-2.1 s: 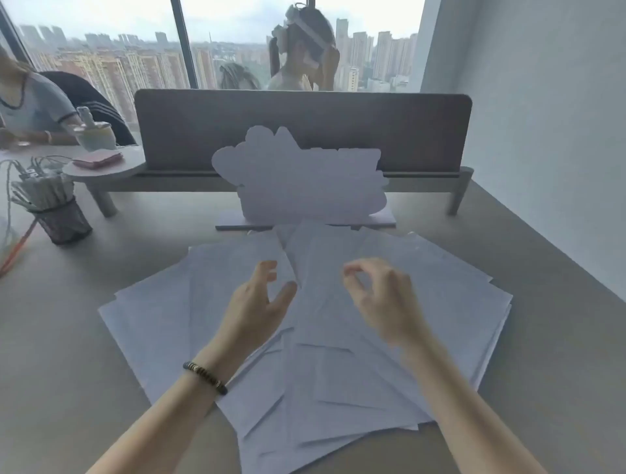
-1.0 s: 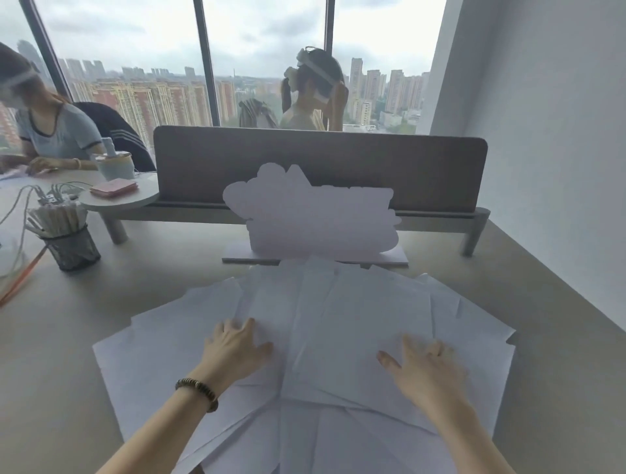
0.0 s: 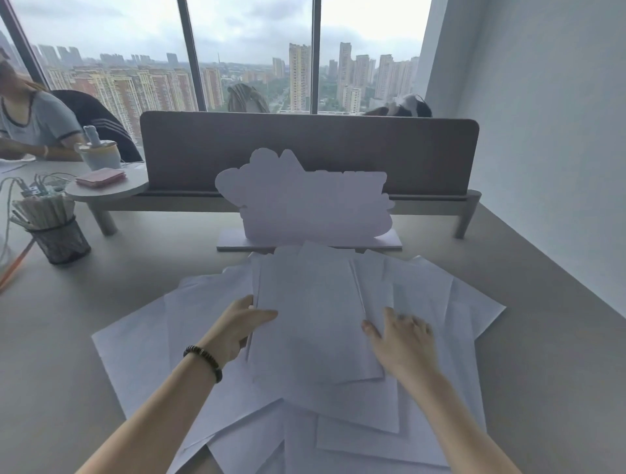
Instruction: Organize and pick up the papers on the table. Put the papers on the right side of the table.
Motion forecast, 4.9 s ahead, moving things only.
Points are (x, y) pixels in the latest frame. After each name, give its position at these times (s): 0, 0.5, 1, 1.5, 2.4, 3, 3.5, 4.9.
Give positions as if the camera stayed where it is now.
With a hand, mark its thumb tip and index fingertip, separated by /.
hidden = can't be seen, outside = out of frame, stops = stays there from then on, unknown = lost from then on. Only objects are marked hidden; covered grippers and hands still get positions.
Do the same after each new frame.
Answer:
stack of white paper sheets: (315, 327) (312, 317) (304, 248) (306, 265) (358, 253) (536, 287) (548, 294) (544, 304)
left hand: (282, 314)/(278, 308) (283, 323)/(282, 293) (265, 292)/(268, 267) (274, 281)/(277, 270) (323, 277)/(335, 269) (483, 304)/(488, 300) (509, 308)/(510, 301) (323, 340)/(313, 332)
right hand: (366, 322)/(386, 319) (362, 317)/(368, 286) (365, 300)/(357, 279) (356, 286)/(351, 273) (418, 287)/(408, 281) (594, 308)/(579, 302) (605, 307)/(608, 300) (397, 336)/(404, 330)

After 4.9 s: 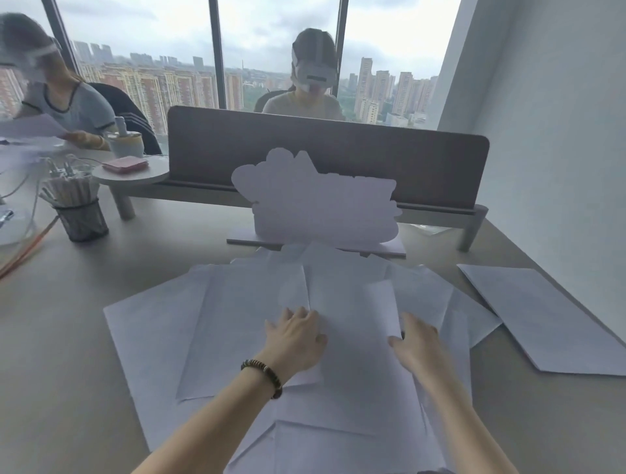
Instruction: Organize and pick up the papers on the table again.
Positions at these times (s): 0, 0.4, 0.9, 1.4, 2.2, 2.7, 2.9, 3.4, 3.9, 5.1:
stack of white paper sheets: (318, 342) (319, 344) (327, 344) (324, 342) (322, 334) (321, 337) (319, 333) (325, 291) (323, 248) (328, 257)
left hand: (322, 333)/(313, 325) (310, 331)/(291, 319) (303, 323)/(279, 313) (299, 318)/(279, 307) (289, 308)/(261, 299) (282, 301)/(260, 297) (283, 300)/(263, 289) (283, 277)/(288, 267) (273, 255)/(278, 248) (302, 289)/(303, 280)
right hand: (394, 336)/(401, 331) (390, 327)/(409, 340) (388, 327)/(387, 329) (367, 328)/(371, 324) (366, 320)/(369, 311) (366, 315)/(378, 321) (361, 309)/(372, 310) (373, 285)/(369, 280) (383, 246)/(376, 255) (378, 285)/(370, 271)

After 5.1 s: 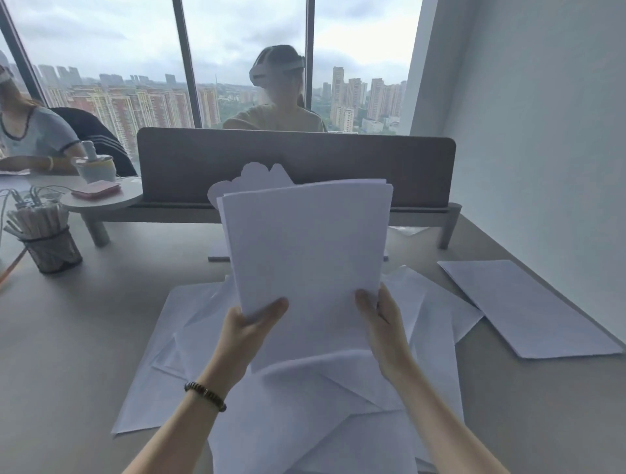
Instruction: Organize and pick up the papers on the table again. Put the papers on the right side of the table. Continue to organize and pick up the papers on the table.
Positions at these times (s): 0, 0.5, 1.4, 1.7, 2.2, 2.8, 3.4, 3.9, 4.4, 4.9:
stack of white paper sheets: (308, 269) (353, 251) (523, 295) (521, 306) stops
stack of white paper sheets: hidden hidden hidden hidden (326, 346) (312, 352) (329, 356) (323, 360) (316, 360) (310, 360)
left hand: (285, 303)/(285, 294) (327, 280)/(334, 277) (505, 316)/(504, 309) (493, 301)/(485, 307) (407, 299)/(397, 288) (263, 343)/(256, 320) (264, 333)/(249, 311) (260, 327)/(263, 313) (268, 328)/(255, 329) (278, 335)/(255, 324)
right hand: (360, 292)/(351, 278) (415, 287)/(407, 280) (590, 312)/(571, 300) (584, 305)/(574, 291) (431, 300)/(432, 304) (375, 357)/(383, 327) (389, 331)/(391, 323) (368, 338)/(377, 329) (365, 345)/(366, 339) (347, 339)/(363, 337)

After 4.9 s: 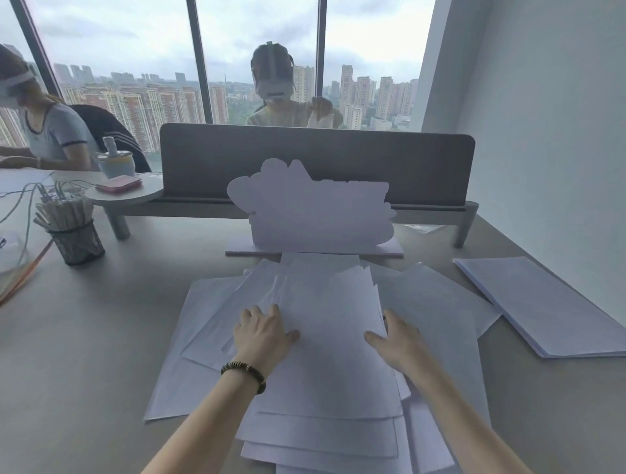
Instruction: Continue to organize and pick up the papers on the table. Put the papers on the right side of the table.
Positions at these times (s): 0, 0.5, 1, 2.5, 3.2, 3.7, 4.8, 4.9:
stack of white paper sheets: (331, 352) (326, 349) (328, 317) (334, 261) (534, 277) (540, 299) (541, 305) (541, 305)
stack of white paper sheets: hidden hidden hidden hidden (329, 328) (329, 328) (333, 340) (331, 341)
left hand: (298, 327)/(275, 317) (290, 314)/(255, 295) (288, 311)/(290, 300) (310, 285)/(312, 279) (489, 292)/(496, 294) (501, 294)/(496, 294) (319, 324)/(301, 325) (317, 330)/(292, 321)
right hand: (366, 332)/(382, 331) (370, 335)/(362, 308) (374, 295)/(367, 283) (382, 287)/(380, 290) (601, 293)/(593, 299) (592, 303)/(583, 296) (374, 330)/(389, 320) (371, 328)/(389, 314)

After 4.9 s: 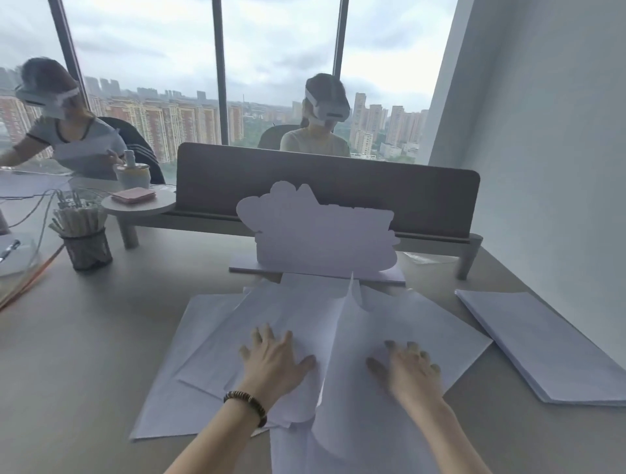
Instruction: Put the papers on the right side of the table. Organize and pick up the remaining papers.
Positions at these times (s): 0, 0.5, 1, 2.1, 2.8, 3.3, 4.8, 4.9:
stack of white paper sheets: (328, 366) (328, 368) (329, 365) (318, 366) (330, 365) (337, 366) (320, 311) (318, 296)
loose white paper sheets: (443, 328) (443, 328) (443, 328) (443, 328) (430, 333) (416, 326) (347, 413) (347, 413)
left hand: (313, 355)/(289, 343) (284, 353)/(255, 341) (249, 341)/(250, 318) (260, 341)/(227, 335) (281, 352)/(257, 328) (298, 324)/(287, 324) (280, 300)/(277, 292) (274, 288)/(274, 280)
right hand: (368, 357)/(388, 343) (397, 369)/(410, 336) (424, 347)/(421, 331) (403, 360)/(414, 364) (389, 350)/(399, 344) (371, 344)/(381, 349) (369, 301)/(365, 290) (371, 294)/(368, 284)

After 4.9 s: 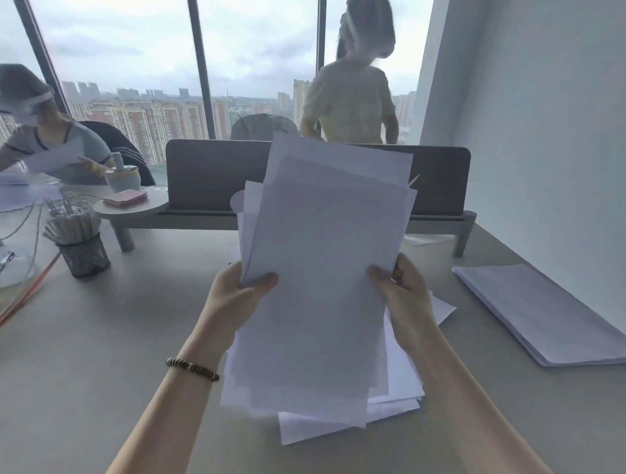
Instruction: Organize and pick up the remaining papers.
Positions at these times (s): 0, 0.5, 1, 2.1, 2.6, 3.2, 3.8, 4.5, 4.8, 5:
stack of white paper sheets: (319, 283) (334, 220) (327, 253) (330, 255) (327, 268) (327, 244) (323, 270) (329, 266) (416, 260) (496, 280)
left hand: (275, 277)/(275, 269) (279, 250)/(283, 238) (280, 267)/(290, 260) (291, 270)/(296, 259) (293, 274)/(300, 258) (295, 250)/(295, 245) (304, 295)/(302, 288) (312, 298)/(313, 297) (378, 286)/(377, 294) (462, 306)/(471, 305)
right hand: (371, 275)/(368, 266) (385, 239)/(385, 226) (376, 244)/(374, 222) (383, 261)/(387, 237) (380, 269)/(384, 244) (385, 245)/(389, 231) (365, 280)/(362, 264) (372, 303)/(372, 302) (491, 293)/(475, 287) (578, 295)/(565, 283)

